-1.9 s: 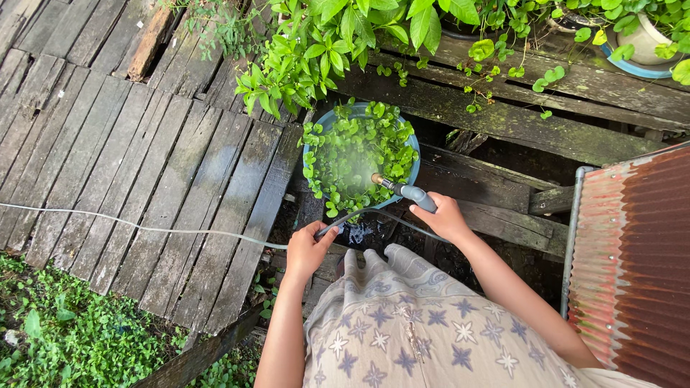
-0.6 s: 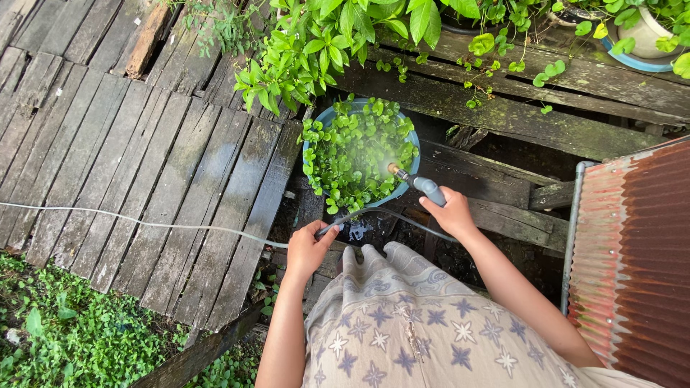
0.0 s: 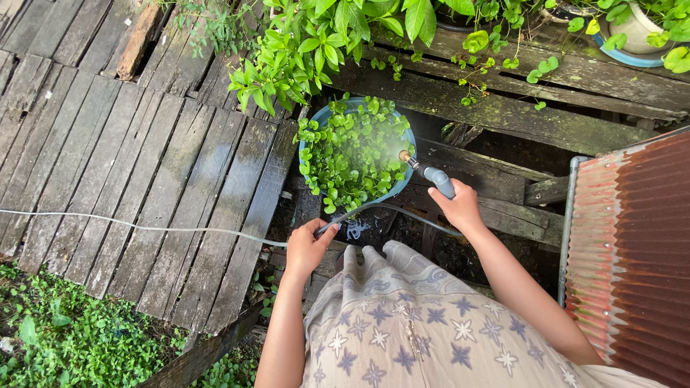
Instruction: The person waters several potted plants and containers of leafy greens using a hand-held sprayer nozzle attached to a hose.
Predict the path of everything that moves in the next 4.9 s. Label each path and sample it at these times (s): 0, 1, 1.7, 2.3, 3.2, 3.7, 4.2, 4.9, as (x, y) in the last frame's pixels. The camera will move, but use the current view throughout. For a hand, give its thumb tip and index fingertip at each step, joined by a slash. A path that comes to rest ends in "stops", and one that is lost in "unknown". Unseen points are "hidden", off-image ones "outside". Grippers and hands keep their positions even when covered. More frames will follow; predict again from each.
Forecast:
gray sprayer nozzle with brass tip: (432, 175) (441, 198) (451, 230) (496, 227) outside outside outside outside
thin gray hose: (321, 230) (323, 221) (336, 206) (379, 220) (458, 216) (446, 178) (419, 143) (453, 123)
left hand: (337, 226)/(328, 233) (328, 221)/(326, 209) (343, 197)/(333, 209) (387, 215)/(376, 232) (466, 210)/(449, 228) (451, 172)/(433, 192) (424, 142)/(406, 161) (462, 122)/(437, 141)
right hand: (431, 191)/(439, 190) (441, 216)/(448, 215) (448, 245)/(454, 242) (494, 243)/(498, 240) outside outside outside outside

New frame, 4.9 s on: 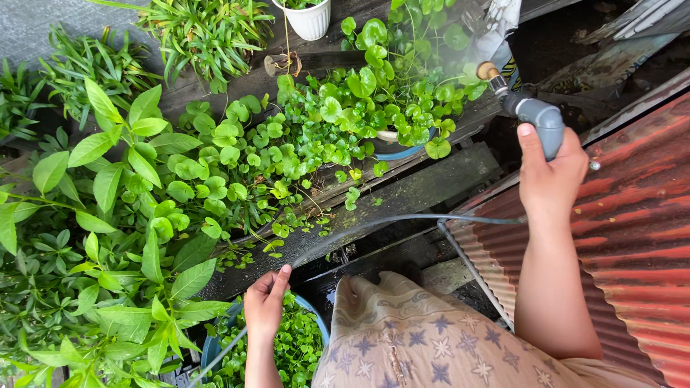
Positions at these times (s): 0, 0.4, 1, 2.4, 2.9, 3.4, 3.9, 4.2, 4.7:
gray sprayer nozzle with brass tip: (530, 110) (544, 121) (519, 115) (398, 129) (394, 126) (384, 112) (373, 108) (351, 131) (304, 159)
thin gray hose: (282, 273) (308, 264) (306, 269) (293, 286) (294, 290) (310, 292) (315, 290) (298, 283) (274, 293)
left hand: (286, 269)/(285, 290) (312, 260)/(309, 282) (310, 262)/(308, 285) (295, 280)/(299, 302) (296, 285)/(301, 306) (309, 288)/(317, 309) (314, 283)/(324, 304) (299, 274)/(306, 295) (282, 279)/(286, 300)
right hand: (526, 126)/(533, 137) (543, 131)/(551, 147) (522, 131)/(528, 138) (409, 149)/(420, 140) (407, 145)/(418, 140) (399, 129)/(405, 123) (393, 125)/(401, 120) (373, 144)/(377, 133) (324, 172)/(338, 164)

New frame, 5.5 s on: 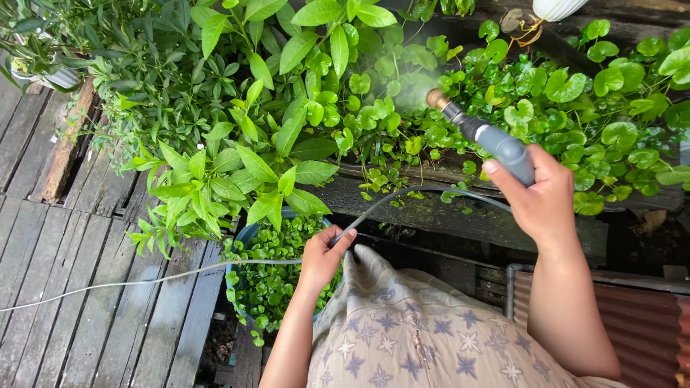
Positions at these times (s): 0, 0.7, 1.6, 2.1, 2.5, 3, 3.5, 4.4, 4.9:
gray sprayer nozzle with brass tip: (484, 135) (484, 147) (524, 113) (488, 136) (528, 102) (496, 125) (510, 132) outside (679, 194)
thin gray hose: (339, 237) (352, 241) (360, 245) (359, 248) (357, 247) (357, 248) (358, 247) (392, 226) (385, 231)
left hand: (353, 233)/(343, 249) (367, 234)/(356, 252) (374, 238)/(365, 256) (373, 239)/(364, 258) (372, 239)/(362, 257) (371, 240)/(363, 256) (374, 239)/(364, 257) (405, 225)/(392, 238) (396, 231)/(384, 246)
right hand: (488, 166)/(503, 164) (499, 175)/(515, 171) (531, 143)/(541, 139) (503, 164)/(518, 159) (535, 139)/(548, 137) (506, 155)/(521, 150) (519, 158)/(535, 156) outside (675, 211)/(672, 222)

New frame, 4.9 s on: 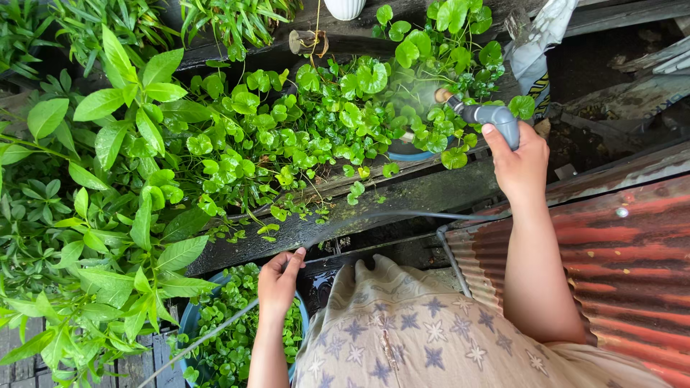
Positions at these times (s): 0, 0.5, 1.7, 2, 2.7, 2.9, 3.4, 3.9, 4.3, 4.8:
gray sprayer nozzle with brass tip: (484, 114) (512, 99) (482, 143) (483, 145) (500, 145) (504, 145) (481, 143) (467, 150) (473, 143) (469, 123)
thin gray hose: (293, 257) (294, 257) (326, 227) (350, 206) (456, 121) (431, 133) (356, 194) (347, 217) (345, 217) (336, 224)
left hand: (301, 252)/(300, 270) (302, 251)/(302, 269) (340, 220)/(331, 233) (365, 198)/(358, 212) (477, 113)/(460, 125) (454, 125)/(436, 138) (369, 183)/(362, 204) (362, 211)/(351, 228) (360, 212)/(350, 229) (350, 217)/(341, 233)
right hand: (487, 129)/(493, 137) (510, 115)/(523, 123) (476, 157)/(491, 168) (476, 158)/(492, 168) (491, 157)/(505, 167) (494, 158)/(510, 168) (479, 150)/(479, 167) (465, 157)/(466, 176) (470, 149)/(471, 169) (465, 128)/(466, 148)

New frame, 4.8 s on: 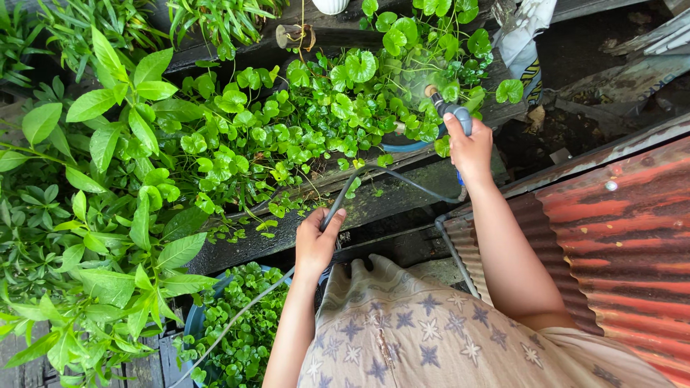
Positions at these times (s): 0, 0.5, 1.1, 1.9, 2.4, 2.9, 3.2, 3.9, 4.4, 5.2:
gray sprayer nozzle with brass tip: (453, 111) (444, 135) (447, 157) (464, 132) (463, 104) (442, 98) (443, 102) (442, 103) (442, 103) (432, 129)
thin gray hose: (328, 220) (319, 224) (288, 242) (312, 240) (348, 220) (360, 210) (360, 205) (364, 205) (364, 206) (364, 211)
left hand: (341, 212)/(334, 228) (333, 216)/(326, 231) (304, 239)/(293, 253) (330, 237)/(321, 248) (363, 213)/(354, 229) (372, 204)/(366, 219) (373, 199)/(367, 214) (378, 199)/(369, 215) stops
right hand: (449, 116)/(452, 136) (440, 138)/(443, 157) (441, 162)/(439, 182) (461, 140)/(459, 156) (461, 106)/(461, 124) (438, 98)/(440, 113) (437, 103)/(438, 114) (435, 104)/(437, 118) (435, 102)/(440, 117) (425, 133)/(429, 140)

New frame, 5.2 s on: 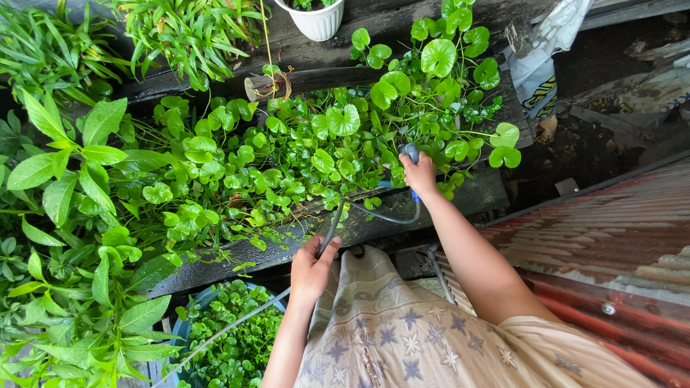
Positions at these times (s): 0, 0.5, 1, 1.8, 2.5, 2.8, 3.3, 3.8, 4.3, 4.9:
gray sprayer nozzle with brass tip: (410, 152) (405, 161) (402, 158) (393, 154) (397, 155) (395, 156) (394, 154) (392, 157) stops
thin gray hose: (323, 246) (325, 246) (326, 246) (323, 235) (299, 230) (299, 232) (300, 238) (299, 235) (301, 229) (304, 229)
left hand: (337, 240)/(329, 254) (338, 242)/(330, 256) (339, 242)/(331, 256) (333, 229)/(328, 241) (311, 226)/(305, 239) (314, 228)/(306, 240) (314, 234)/(309, 243) (311, 232)/(314, 237) (310, 225)/(315, 229) (314, 224)/(319, 228)
right hand: (401, 156)/(406, 163) (399, 180)/(409, 171) (397, 177)/(404, 172) (389, 176)/(393, 175) (387, 174)/(392, 177) (382, 180)/(388, 176) (386, 180)/(393, 174) (385, 181)/(392, 175) stops

